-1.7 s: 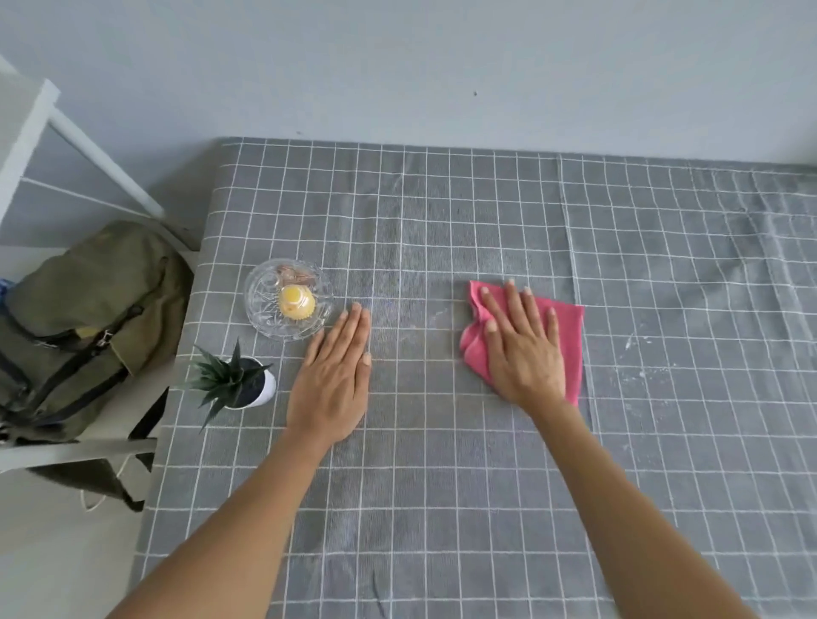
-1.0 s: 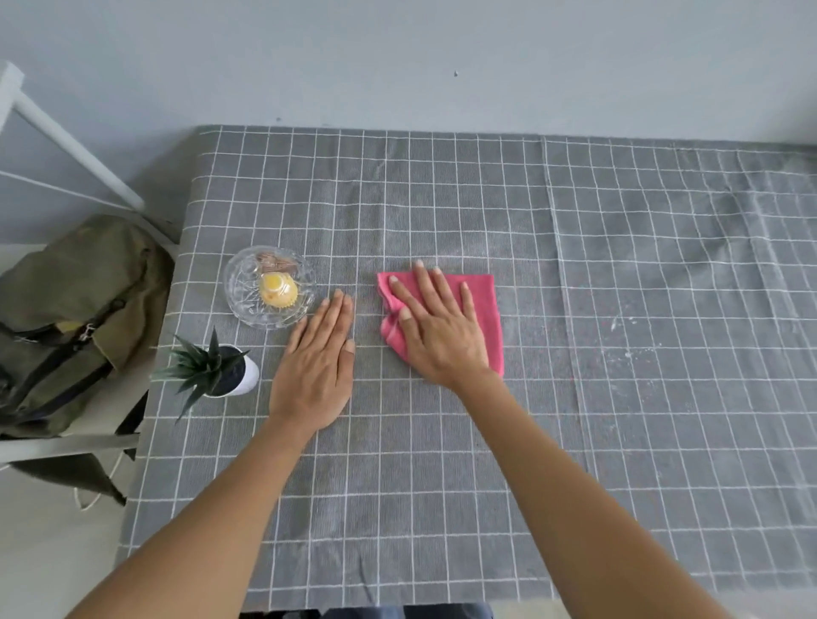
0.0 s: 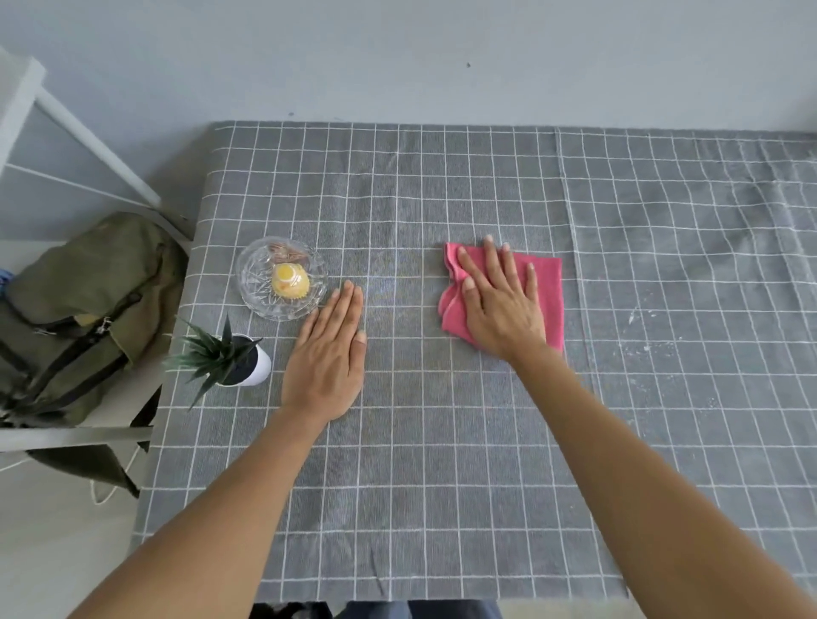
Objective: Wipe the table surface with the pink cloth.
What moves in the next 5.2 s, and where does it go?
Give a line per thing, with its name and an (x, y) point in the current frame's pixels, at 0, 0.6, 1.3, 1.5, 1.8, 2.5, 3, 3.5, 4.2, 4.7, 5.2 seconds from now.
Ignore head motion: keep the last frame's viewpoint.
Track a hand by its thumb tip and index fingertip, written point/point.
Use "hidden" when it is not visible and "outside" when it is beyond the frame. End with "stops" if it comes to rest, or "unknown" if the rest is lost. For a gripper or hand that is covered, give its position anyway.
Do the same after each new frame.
pink cloth: (503, 301) (474, 320) (455, 344) (471, 324) (508, 296) (458, 334) (517, 290) (451, 350) (554, 333) (572, 341) (721, 345)
left hand: (356, 331)/(352, 288) (357, 333)/(353, 289) (358, 330)/(353, 288) (358, 331)/(353, 289) (357, 332)/(352, 289) (355, 331)/(352, 288) (355, 330)/(353, 287) (355, 330)/(353, 286) (364, 329)/(353, 284) (490, 334)/(478, 293) (499, 336)/(484, 294)
right hand: (469, 278)/(465, 245) (437, 308)/(428, 273) (413, 339)/(399, 304) (435, 309)/(421, 277) (473, 272)/(466, 242) (415, 328)/(398, 295) (485, 268)/(480, 237) (411, 341)/(397, 306) (511, 313)/(513, 274) (534, 323)/(532, 283) (684, 322)/(684, 285)

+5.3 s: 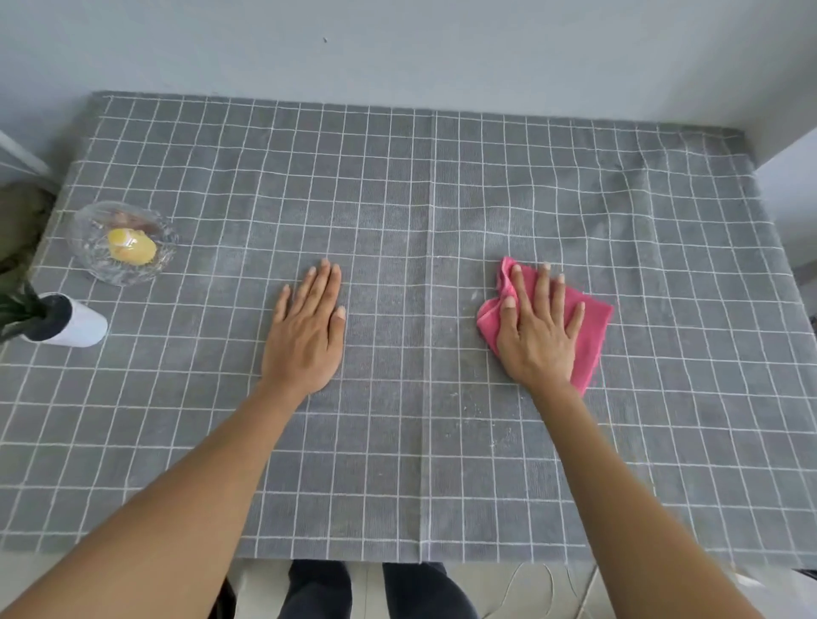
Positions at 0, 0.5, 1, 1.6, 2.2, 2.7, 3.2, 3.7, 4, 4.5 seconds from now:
pink cloth: (546, 325) (509, 323) (493, 327) (472, 309) (511, 299) (524, 297) (425, 280) (429, 298) (542, 327) (440, 357)
right hand: (510, 298)/(521, 264) (479, 302)/(480, 265) (454, 304)/(455, 270) (434, 281)/(436, 249) (478, 268)/(483, 240) (495, 264)/(506, 237) (389, 257)/(387, 228) (391, 279)/(386, 248) (506, 299)/(510, 265) (402, 343)/(394, 308)

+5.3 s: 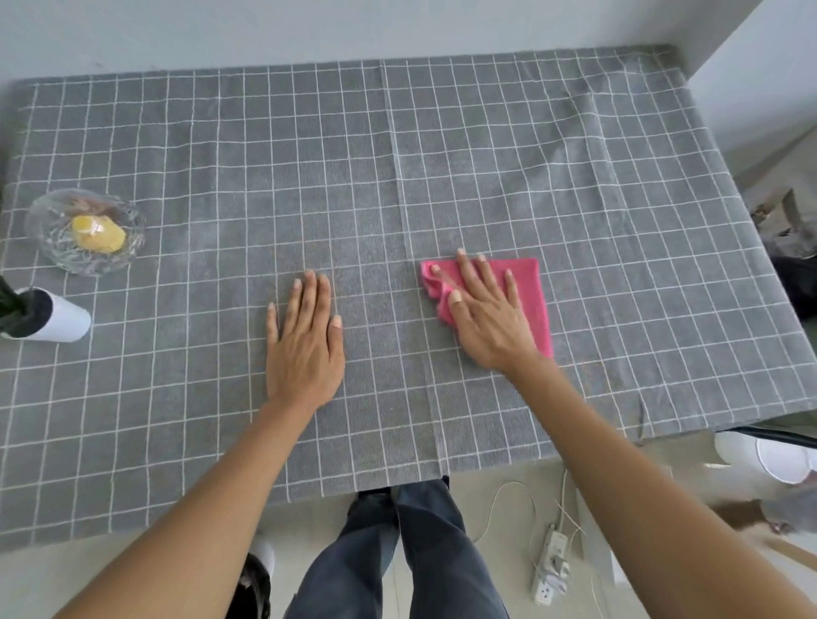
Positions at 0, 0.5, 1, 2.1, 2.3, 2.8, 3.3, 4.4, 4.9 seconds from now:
pink cloth: (492, 308) (501, 321) (467, 344) (434, 346) (455, 335) (519, 308) (465, 329) (540, 292) (430, 284)
right hand: (455, 288)/(442, 257) (462, 304)/(455, 268) (424, 335)/(407, 299) (388, 338)/(374, 300) (414, 325)/(399, 287) (479, 288)/(472, 252) (427, 318)/(414, 277) (502, 270)/(500, 237) (385, 271)/(376, 235)

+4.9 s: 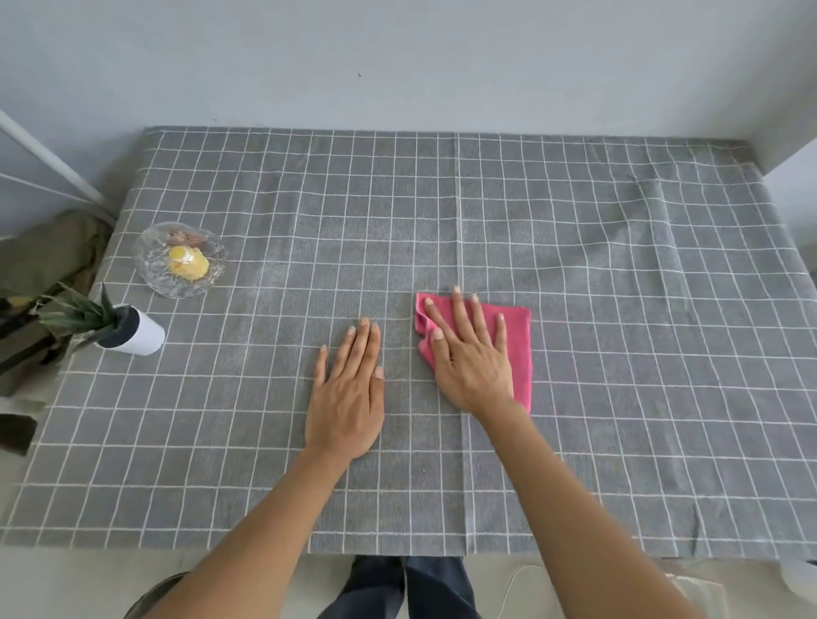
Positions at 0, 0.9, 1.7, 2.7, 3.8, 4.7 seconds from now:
pink cloth: (477, 348) (485, 332) (580, 342) (576, 383) (459, 406) (451, 401)
left hand: (375, 368)/(370, 327) (375, 366)/(369, 327) (374, 367)/(369, 326) (371, 366)/(363, 324) (343, 382)/(334, 339) (420, 464)/(380, 402)
right hand: (436, 330)/(431, 293) (444, 314)/(442, 277) (540, 315)/(543, 284) (536, 357)/(532, 324) (414, 390)/(403, 349) (496, 468)/(481, 400)

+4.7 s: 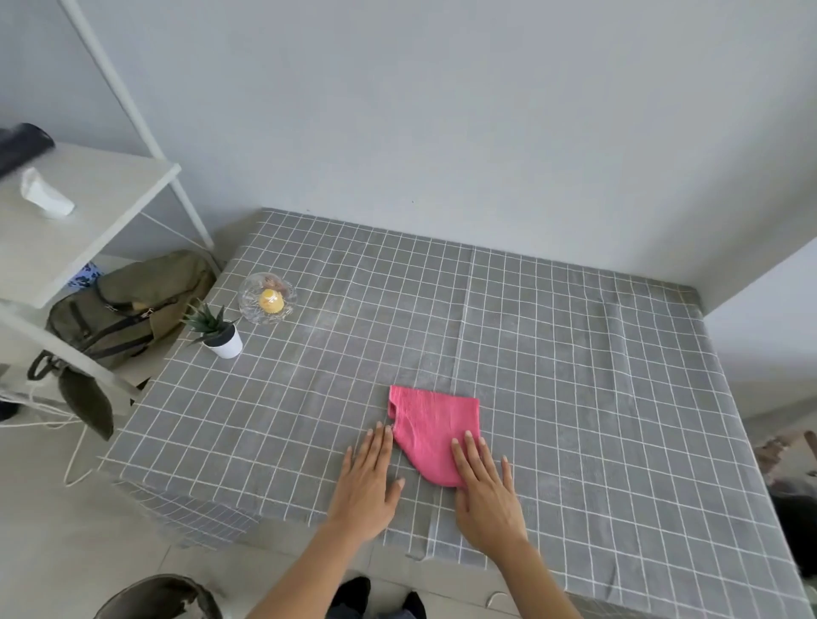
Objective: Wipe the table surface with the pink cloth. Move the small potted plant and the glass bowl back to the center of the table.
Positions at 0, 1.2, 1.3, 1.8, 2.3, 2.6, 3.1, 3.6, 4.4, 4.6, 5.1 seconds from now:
pink cloth: (435, 433) (447, 416) (453, 411) (538, 410) (628, 443) (607, 488) (613, 526) (600, 531) (611, 527) stops
left hand: (405, 471)/(384, 422) (438, 428)/(423, 383) (444, 417)/(430, 373) (565, 412)/(551, 367) (680, 464)/(669, 416) (680, 535)/(670, 480) (711, 594)/(685, 522) (667, 533)/(625, 499) (666, 493)/(626, 444) (605, 447)/(578, 407) (414, 428)/(379, 389)
right hand: (462, 494)/(459, 438) (496, 437)/(490, 394) (504, 430)/(498, 388) (639, 428)/(627, 381) (765, 491)/(749, 433) (758, 592)/(727, 521) (774, 603)/(733, 541) (733, 536)/(701, 490) (739, 492)/(710, 446) (695, 438)/(686, 402) (526, 400)/(519, 358)

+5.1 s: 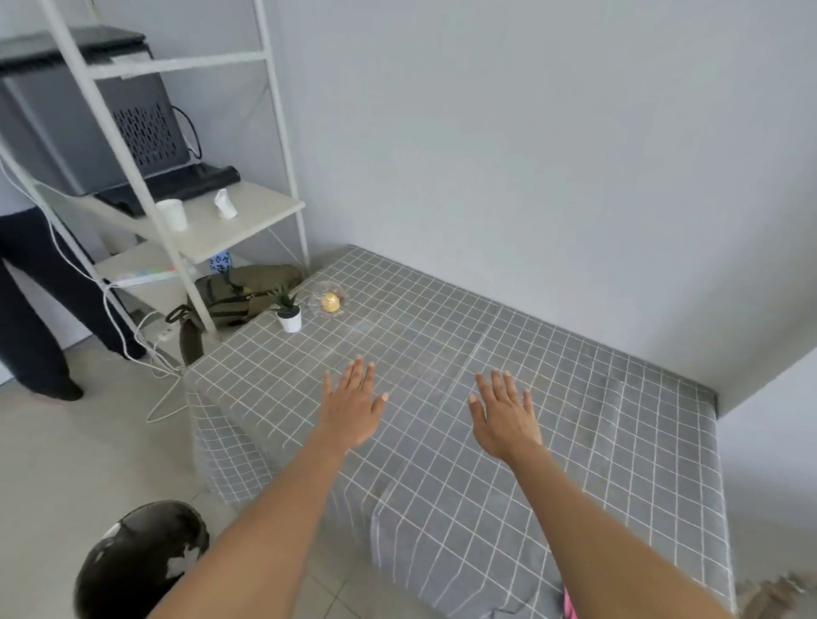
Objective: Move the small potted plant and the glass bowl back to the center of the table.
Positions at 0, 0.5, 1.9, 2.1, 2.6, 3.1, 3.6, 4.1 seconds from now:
small plant in white pot: (288, 314) (288, 314) (288, 318) (286, 316) (275, 316) (273, 322) (331, 322) (425, 326)
glass bowl with yellow item: (327, 300) (327, 300) (325, 298) (326, 299) (326, 303) (333, 311) (408, 336) (488, 351)
left hand: (383, 389)/(370, 358) (245, 377)/(236, 355) (302, 315)/(289, 312) (300, 314)/(287, 310) (291, 317)/(272, 310) (285, 324)/(267, 313) (338, 328)/(324, 315) (433, 331)/(419, 308)
right hand: (473, 395)/(481, 368) (328, 373)/(340, 346) (307, 316)/(329, 280) (310, 316)/(330, 282) (311, 320)/(330, 286) (315, 325)/(338, 294) (385, 348)/(417, 318) (464, 359)/(501, 335)

